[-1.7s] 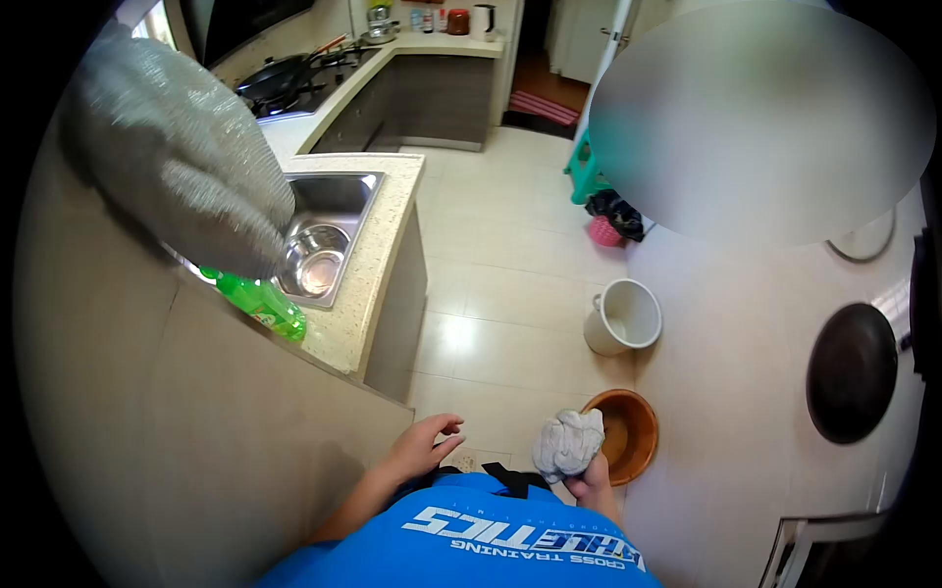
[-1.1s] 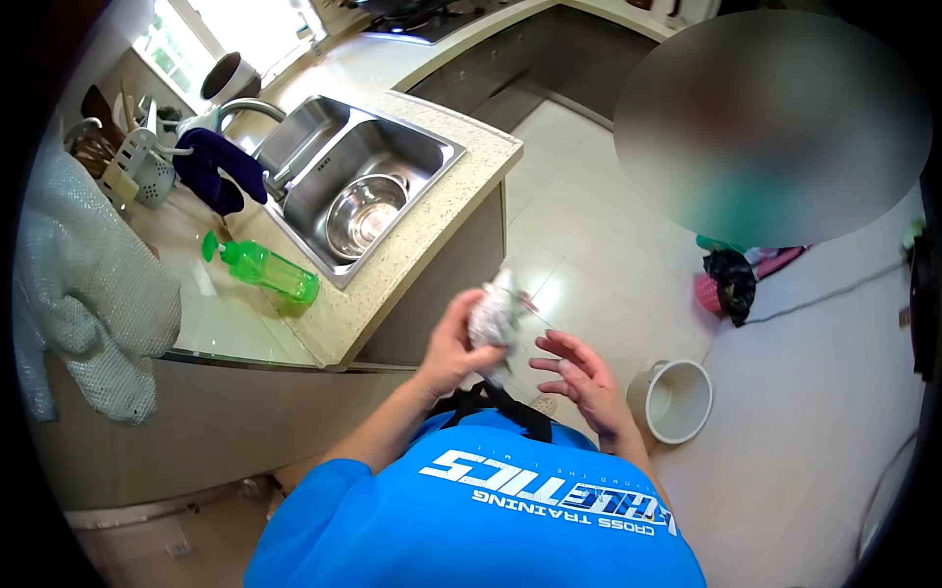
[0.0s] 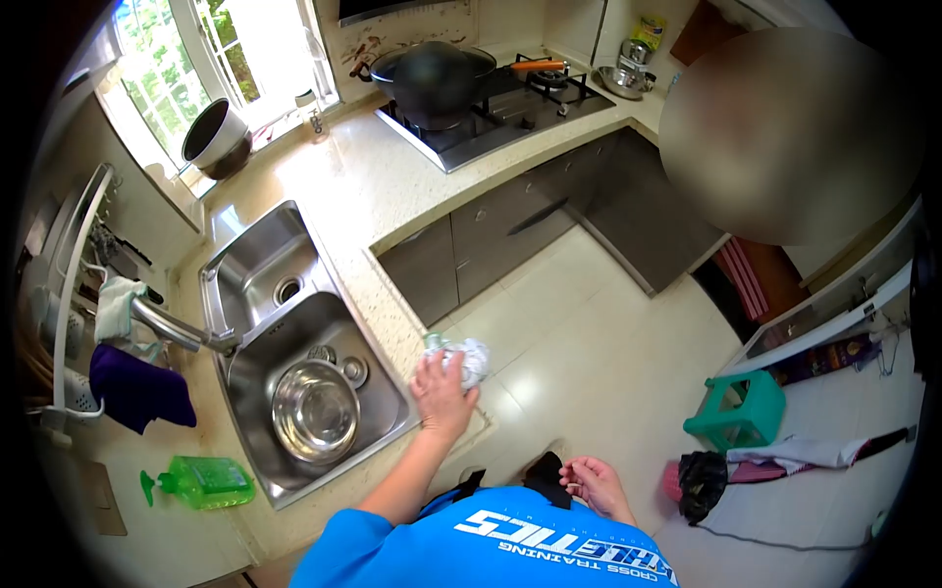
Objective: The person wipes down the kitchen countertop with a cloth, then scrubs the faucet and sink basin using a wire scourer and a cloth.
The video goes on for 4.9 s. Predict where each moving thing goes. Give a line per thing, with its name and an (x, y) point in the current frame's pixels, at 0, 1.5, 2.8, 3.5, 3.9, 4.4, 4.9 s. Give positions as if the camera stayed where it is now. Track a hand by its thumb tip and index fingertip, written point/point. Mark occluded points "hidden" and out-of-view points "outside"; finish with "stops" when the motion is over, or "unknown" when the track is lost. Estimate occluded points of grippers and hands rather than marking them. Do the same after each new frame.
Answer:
white-grey cloth with green trim: (461, 360) (358, 175) (418, 184) (393, 155) (365, 133) (357, 118) (392, 144)
left hand: (476, 392)/(461, 356) (364, 175)/(348, 171) (432, 195)/(416, 186) (410, 162)/(398, 150) (374, 140)/(361, 132) (368, 120)/(359, 116) (404, 155)/(397, 142)
right hand: (575, 463)/(566, 464) (519, 192)/(517, 198) (519, 152)/(517, 156) (470, 164)/(472, 163) (455, 160)/(462, 161) (457, 162)/(464, 162) (426, 155)/(432, 153)

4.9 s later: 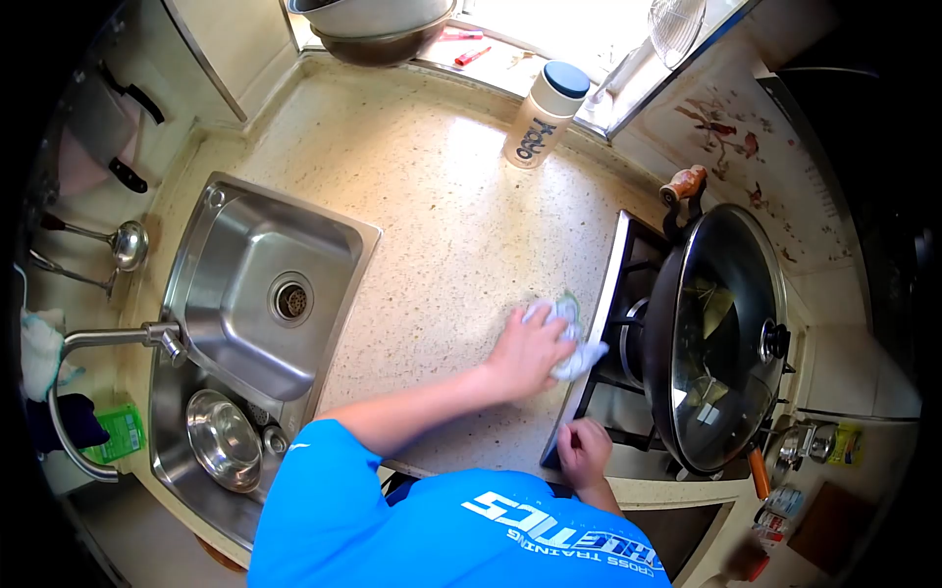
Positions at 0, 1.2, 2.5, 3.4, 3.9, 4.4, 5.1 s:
white-grey cloth with green trim: (567, 338) (539, 295) (408, 213) (422, 103) (476, 276) (346, 466) (242, 547)
left hand: (552, 380)/(571, 350) (525, 327)/(536, 291) (415, 241)/(406, 208) (442, 125)/(425, 105) (489, 314)/(478, 280) (371, 480)/(340, 467) (251, 548)/(237, 553)
right hand: (561, 426)/(567, 435) (564, 411)/(568, 425) (572, 409)/(574, 404) (561, 425)/(564, 422) (561, 404)/(563, 409) (562, 409)/(562, 412) (574, 385)/(579, 384)

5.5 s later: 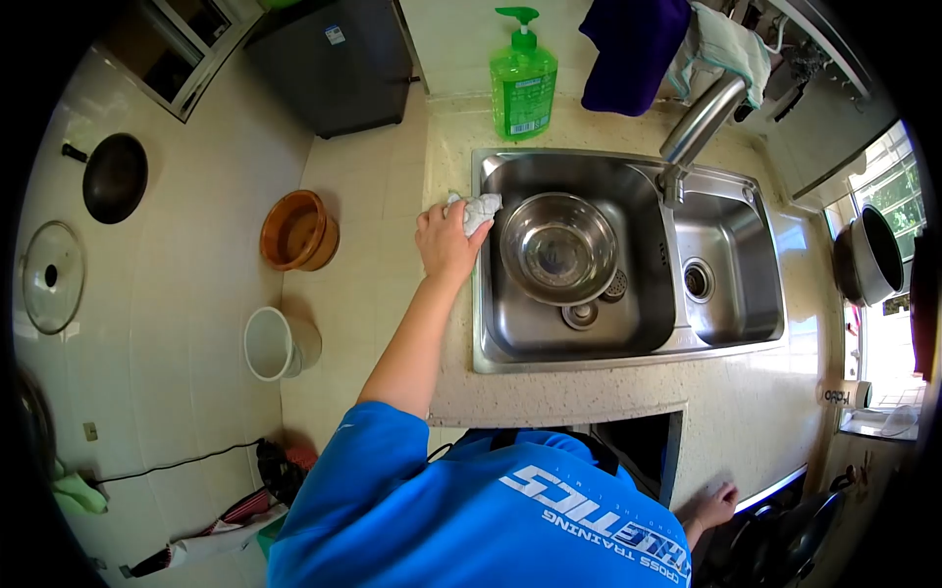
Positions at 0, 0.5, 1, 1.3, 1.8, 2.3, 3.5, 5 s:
white-grey cloth with green trim: (475, 212) (475, 120) (480, 113) outside (463, 91) (564, 137) (542, 120) (720, 228)
left hand: (486, 225)/(462, 203) (482, 138)/(461, 121) (484, 132)/(464, 118) (440, 24)/(409, 7) (456, 117)/(453, 98) (554, 171)/(549, 148) (575, 123)/(560, 107) (680, 239)/(698, 219)
right hand: (732, 481)/(726, 486) (686, 336)/(685, 345) (677, 330)/(680, 344) (676, 331)/(679, 345) (677, 332)/(679, 345) (677, 331)/(680, 343) (678, 328)/(682, 338) (682, 327)/(687, 333)

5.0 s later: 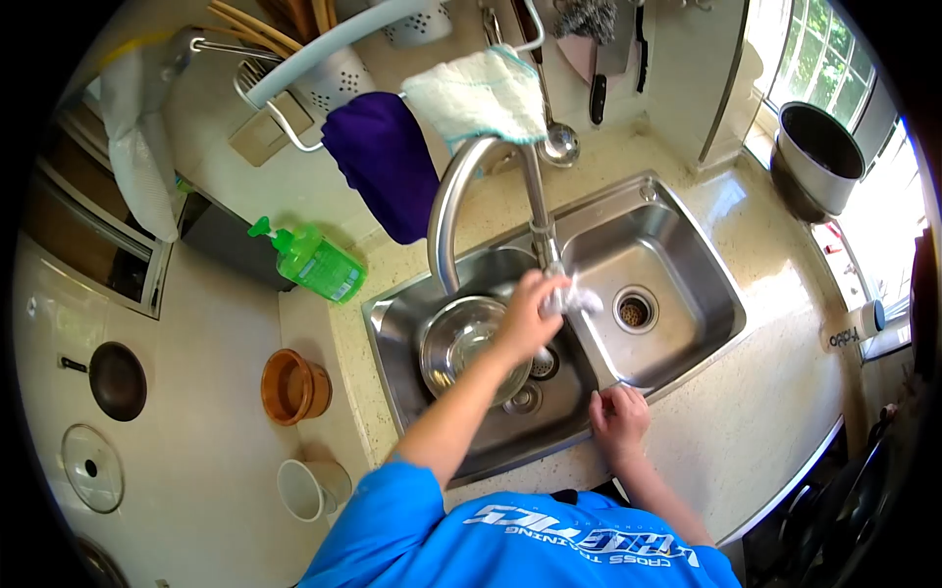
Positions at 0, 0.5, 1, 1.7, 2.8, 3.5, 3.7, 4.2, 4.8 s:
white-grey cloth with green trim: (568, 298) (590, 260) (571, 269) (602, 334) hidden (758, 321) stops
steel wire scourer: (586, 16) (586, 16) (586, 16) (586, 16) (590, 17) (611, 199) (581, 212) (593, 234) (577, 231)
left hand: (556, 312)/(566, 282) (568, 288)/(548, 246) (545, 247)/(536, 203) (551, 251)/(534, 207) stops
right hand: (598, 394)/(605, 398) (609, 224)/(608, 205) (576, 262)/(556, 236) (600, 296)/(588, 275) (583, 15)/outside (621, 187)/(617, 177) (564, 208)/(579, 198) (577, 230)/(583, 217) (556, 226)/(561, 224)

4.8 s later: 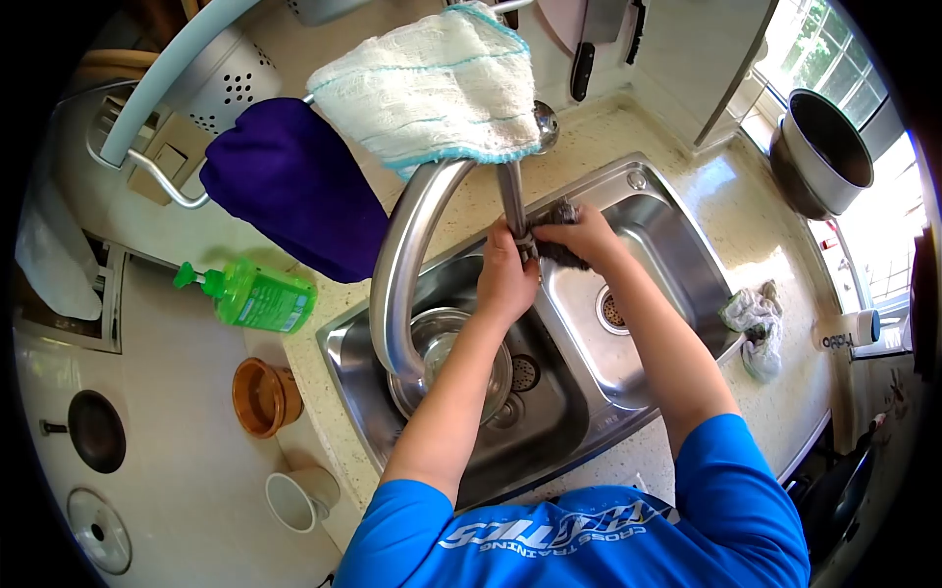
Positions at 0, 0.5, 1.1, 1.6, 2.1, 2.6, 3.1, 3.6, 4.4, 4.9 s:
steel wire scourer: (559, 235) (549, 222) (539, 213) (550, 209) (531, 252) (605, 226) (535, 258) (514, 231) (543, 266) (515, 248)
left hand: (529, 257)/(510, 219) (526, 247)/(513, 218) (527, 248)/(512, 217) (527, 249)/(514, 221) (522, 253)/(513, 220) (530, 251)/(512, 224) (527, 251)/(514, 227) (484, 226)/(479, 217) (498, 214)/(492, 197) (499, 210)/(487, 192)
right hand: (535, 233)/(540, 227) (528, 224)/(535, 213) (524, 225)/(521, 210) (542, 211)/(542, 196) (523, 253)/(529, 236) (587, 208)/(598, 210) (548, 262)/(540, 249) (535, 235)/(530, 218) (565, 265)/(564, 249) (536, 235)/(519, 229)

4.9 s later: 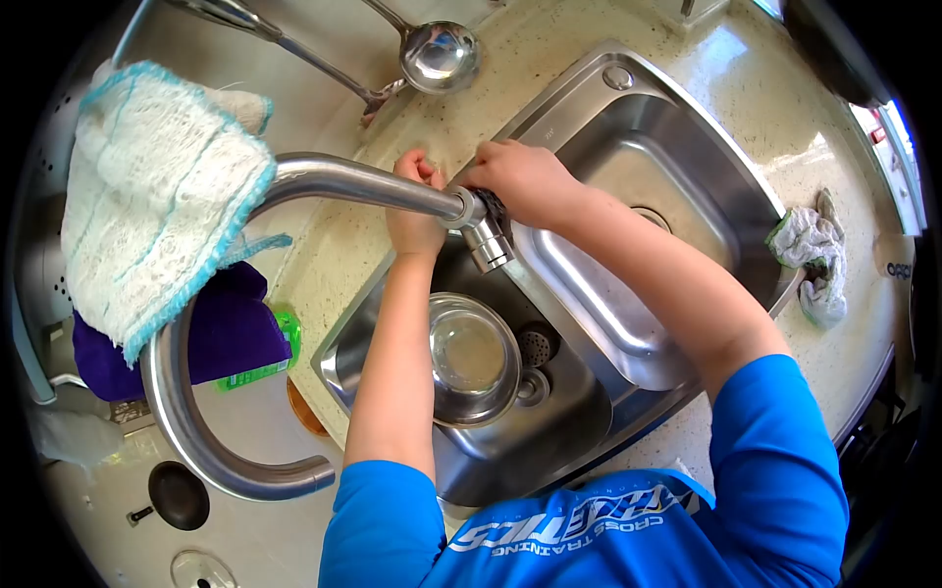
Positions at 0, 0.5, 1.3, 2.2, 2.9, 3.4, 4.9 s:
steel wire scourer: (489, 203) (501, 213) (511, 218) (527, 216) (526, 214) (511, 218) (488, 189)
right hand: (494, 192)/(471, 192) (534, 204)/(487, 186) (540, 214)/(499, 198) (537, 233)/(513, 213) (518, 210)/(507, 201) (518, 216)/(510, 205) (506, 188)/(501, 180)

